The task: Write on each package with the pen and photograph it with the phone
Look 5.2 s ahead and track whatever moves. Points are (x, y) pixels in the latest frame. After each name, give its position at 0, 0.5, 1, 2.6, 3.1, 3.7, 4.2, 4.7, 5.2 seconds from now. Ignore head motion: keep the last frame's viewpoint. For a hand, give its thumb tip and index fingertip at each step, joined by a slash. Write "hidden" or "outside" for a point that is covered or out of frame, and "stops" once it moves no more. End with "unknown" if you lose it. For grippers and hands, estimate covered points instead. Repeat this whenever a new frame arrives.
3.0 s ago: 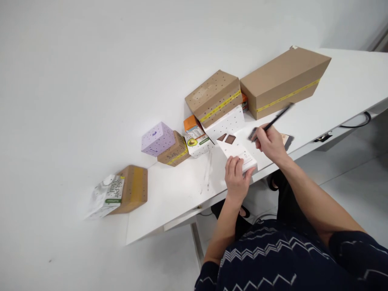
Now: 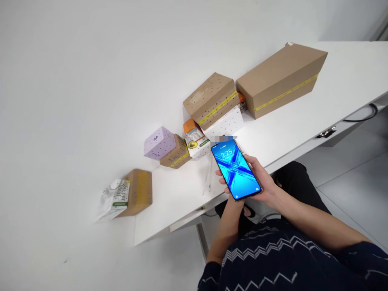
black pen: hidden hidden (245, 153) (245, 153) (245, 153) (245, 153) (245, 151) (254, 156) (254, 153)
smartphone with patterned case: (236, 169) (261, 151) (266, 136) (267, 140) stops
white and brown Super Meal box: hidden (228, 147) (231, 156) (272, 61) stops
white and green avocado Super Meal box: (113, 200) (113, 200) (113, 200) (113, 200) (113, 200) (113, 213) (214, 174) (230, 163) (226, 159)
right hand: (241, 156)/(222, 162) (268, 140)/(246, 144) (261, 140)/(265, 131) (283, 74)/(288, 74) unknown

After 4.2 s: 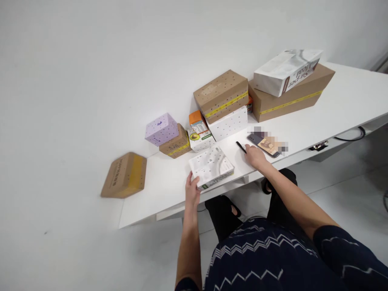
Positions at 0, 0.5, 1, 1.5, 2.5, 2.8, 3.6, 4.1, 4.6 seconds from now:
black pen: (244, 150) (253, 154) (254, 152) (250, 143) (255, 154) (256, 155) (258, 154) (261, 156) (257, 148)
white and green avocado Super Meal box: (211, 167) (229, 159) (226, 155) (225, 154) (228, 156) stops
left hand: (198, 176)/(193, 170) (215, 167)/(210, 161) (221, 172)/(208, 160) (204, 162)/(207, 158) (219, 168)/(215, 165) (220, 169)/(216, 167) (221, 172)/(212, 164) (220, 174)/(213, 166) (217, 167)/(214, 160)
right hand: (245, 154)/(244, 148) (250, 153)/(254, 157) (247, 155)/(245, 151) (243, 145)/(243, 148) (248, 156)/(247, 154) (249, 157)/(248, 156) (250, 158)/(249, 151) (254, 160)/(251, 155) (249, 151)/(246, 147)

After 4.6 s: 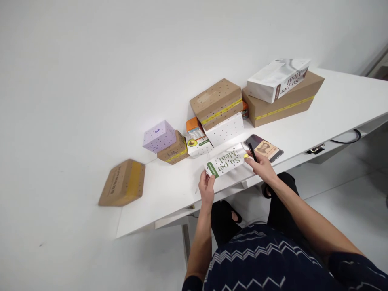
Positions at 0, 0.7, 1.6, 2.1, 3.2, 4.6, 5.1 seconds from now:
black pen: (253, 154) (288, 143) (240, 143) (238, 144) hidden hidden hidden
smartphone with patterned case: (264, 148) (264, 148) (264, 148) (264, 148) (264, 148) (224, 167) (224, 168)
left hand: (214, 174)/(211, 166) (216, 181)/(220, 178) (236, 167)/(236, 161) stops
right hand: (245, 157)/(243, 153) (277, 139)/(268, 143) (230, 147)/(231, 150) (228, 148)/(228, 150) (251, 161)/(251, 158) (229, 159)/(211, 162) (229, 160)/(213, 163)

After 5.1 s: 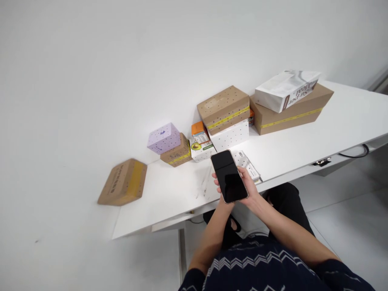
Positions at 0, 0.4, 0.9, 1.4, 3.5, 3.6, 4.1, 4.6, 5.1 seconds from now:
smartphone with patterned case: (229, 175) (234, 174) (272, 155) (266, 157) hidden (272, 160) stops
white and green avocado Super Meal box: hidden hidden (237, 170) (236, 171) (218, 94) stops
brown BOPP cardboard box: (124, 183) (124, 183) (124, 183) (124, 183) (120, 185) (129, 182) (145, 183) (192, 180) (219, 169)
right hand: (235, 168)/(218, 169) (242, 164)/(225, 165) (269, 159)/(271, 149) (263, 160)/(266, 155) unknown

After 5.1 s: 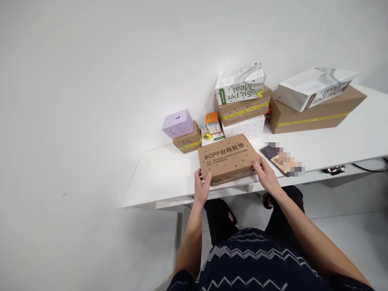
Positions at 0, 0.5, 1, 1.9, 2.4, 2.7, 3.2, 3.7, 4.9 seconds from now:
left hand: (209, 173)/(203, 168) (210, 176)/(204, 166) (192, 174)/(192, 166) (203, 156)/(199, 154) (207, 173)/(201, 163) (211, 169)/(202, 161) (211, 170)/(211, 163) (212, 176)/(198, 162) (239, 161)/(235, 153)
right hand: (253, 162)/(251, 153) (254, 163)/(251, 153) (259, 159)/(256, 154) (243, 153)/(242, 139) (253, 166)/(255, 156) (249, 161)/(255, 152) (250, 161)/(253, 153) (249, 168)/(254, 152) (275, 130)/(268, 134)

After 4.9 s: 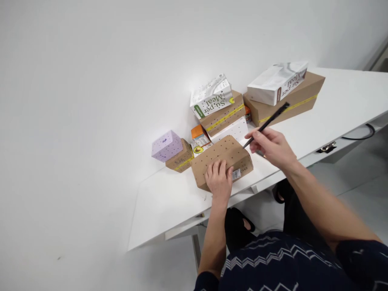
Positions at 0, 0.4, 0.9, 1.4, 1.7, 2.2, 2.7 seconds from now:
black pen: (267, 124) (237, 136) (234, 142) (231, 144) (232, 145) (272, 132) (254, 160)
right hand: (252, 133)/(249, 136) (223, 143)/(226, 146) (224, 149)/(227, 154) (225, 152)/(228, 156) (224, 152)/(228, 155) (255, 133)/(253, 139) (252, 161)/(252, 160)

